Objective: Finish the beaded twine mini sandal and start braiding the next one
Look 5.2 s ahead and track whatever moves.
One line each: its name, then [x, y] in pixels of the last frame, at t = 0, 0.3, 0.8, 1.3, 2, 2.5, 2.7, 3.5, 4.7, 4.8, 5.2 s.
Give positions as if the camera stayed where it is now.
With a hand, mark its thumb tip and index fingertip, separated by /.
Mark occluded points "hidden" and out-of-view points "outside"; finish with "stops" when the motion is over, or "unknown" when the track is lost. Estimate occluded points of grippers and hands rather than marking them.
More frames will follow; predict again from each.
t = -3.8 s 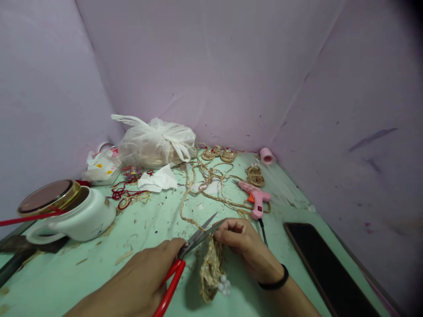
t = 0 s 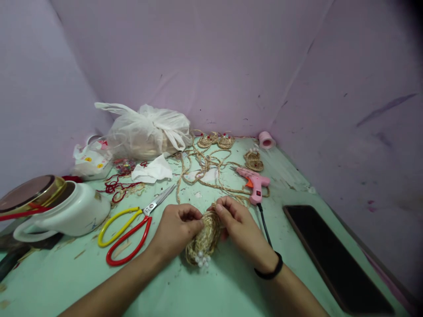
twine mini sandal with white beads: [205, 240] [203, 237] [203, 241] [202, 242] [206, 241] [204, 241] [204, 246] stops
left hand: [204, 223]/[204, 223] [200, 222]/[198, 220] [203, 223]/[202, 221] [203, 224]/[201, 222] [201, 227]/[201, 225] [201, 227]/[200, 225] [205, 229]/[203, 226] [198, 232]/[201, 230] [194, 231]/[197, 236] [195, 233]/[197, 238] [195, 227]/[199, 232]
right hand: [213, 204]/[218, 211] [222, 197]/[225, 208] [210, 218]/[210, 224] [208, 218]/[210, 225] [222, 203]/[220, 207] [216, 216]/[208, 209] [205, 228]/[203, 221] [208, 229]/[201, 219] [203, 230]/[200, 219] stops

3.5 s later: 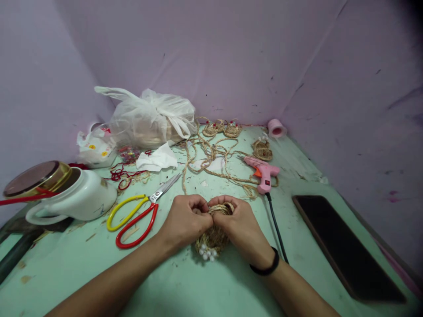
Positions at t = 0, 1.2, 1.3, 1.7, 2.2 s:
left hand: [205, 219]/[208, 217] [201, 218]/[204, 223] [202, 220]/[205, 224] [202, 214]/[206, 219] [204, 207]/[206, 211]
right hand: [215, 216]/[209, 207] [211, 217]/[208, 207] [210, 216]/[208, 206] [210, 216]/[210, 205] [207, 211]/[207, 199]

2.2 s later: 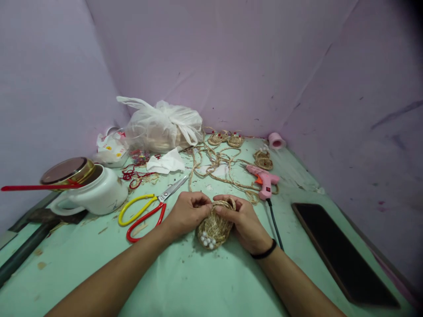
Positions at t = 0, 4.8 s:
twine mini sandal with white beads: [215, 227] [219, 208]
right hand: [215, 209]/[214, 199] [226, 197]/[226, 197]

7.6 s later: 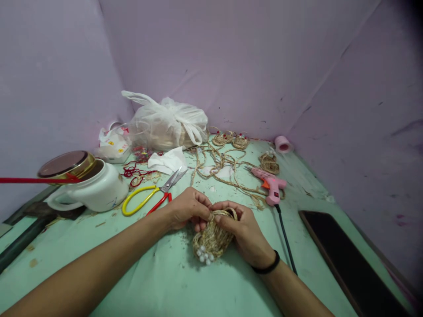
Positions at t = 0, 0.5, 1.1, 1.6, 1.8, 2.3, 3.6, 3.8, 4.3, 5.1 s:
twine mini sandal with white beads: [213, 238] [213, 238] [213, 236] [211, 224] [210, 222] [213, 235] [213, 238] [212, 239] [213, 238] [209, 242]
left hand: [211, 219]/[212, 217] [212, 222]/[212, 217] [208, 222]/[213, 218] [207, 211]/[208, 210] [207, 211]/[208, 209] [213, 219]/[214, 217] [213, 220]/[214, 219] [215, 222]/[216, 220] [214, 218]/[216, 218] [206, 224]/[210, 223]
right hand: [214, 219]/[212, 209] [213, 220]/[213, 211] [215, 218]/[214, 209] [246, 193]/[246, 188] [241, 199]/[236, 186] [228, 211]/[226, 217] [219, 220]/[219, 219] [223, 221]/[222, 220] [217, 219]/[222, 215] [213, 225]/[220, 220]

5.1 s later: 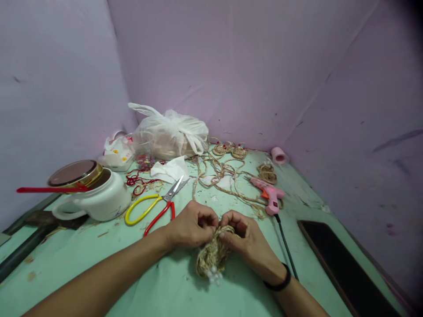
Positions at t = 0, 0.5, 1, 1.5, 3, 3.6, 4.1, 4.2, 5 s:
twine mini sandal with white beads: [214, 253] [221, 263] [209, 246] [217, 244] [218, 238] [220, 236] [220, 233] [220, 232] [216, 222]
left hand: [211, 234]/[215, 234] [213, 236]/[216, 245] [212, 228]/[212, 228] [219, 215]/[213, 222] [218, 214]/[212, 218] [215, 220]/[218, 222] [219, 221]/[219, 221] [218, 221]/[216, 221] [214, 209]/[208, 210]
right hand: [218, 235]/[224, 230] [218, 240]/[223, 232] [219, 234]/[221, 229] [218, 227]/[219, 219] [219, 223]/[223, 212] [221, 221]/[224, 210] [221, 220]/[219, 203] [222, 220]/[221, 203] [237, 208]/[230, 198]

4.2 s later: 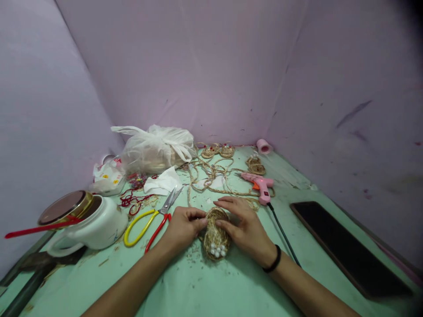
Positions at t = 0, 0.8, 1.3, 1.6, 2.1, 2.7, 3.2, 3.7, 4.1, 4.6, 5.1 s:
twine mini sandal with white beads: [216, 233] [211, 224] [213, 226] [212, 225] [215, 228] [209, 211] [202, 216] [208, 210] [209, 208] [207, 207] [210, 211]
left hand: [212, 222]/[212, 223] [207, 212]/[203, 214] [207, 213]/[204, 214] [207, 212]/[202, 213] [211, 213]/[208, 213] [207, 222]/[206, 198] [192, 207]/[196, 190] [207, 218]/[203, 215] [208, 215]/[203, 214] [212, 219]/[209, 223] [213, 217]/[212, 225]
right hand: [217, 220]/[213, 205] [228, 206]/[220, 198] [223, 210]/[217, 212] [221, 209]/[218, 210] [220, 214]/[223, 209] [221, 209]/[226, 207] [211, 226]/[211, 213] [214, 220]/[217, 217] [218, 217]/[220, 211] [214, 228]/[213, 216] [211, 229]/[212, 218]

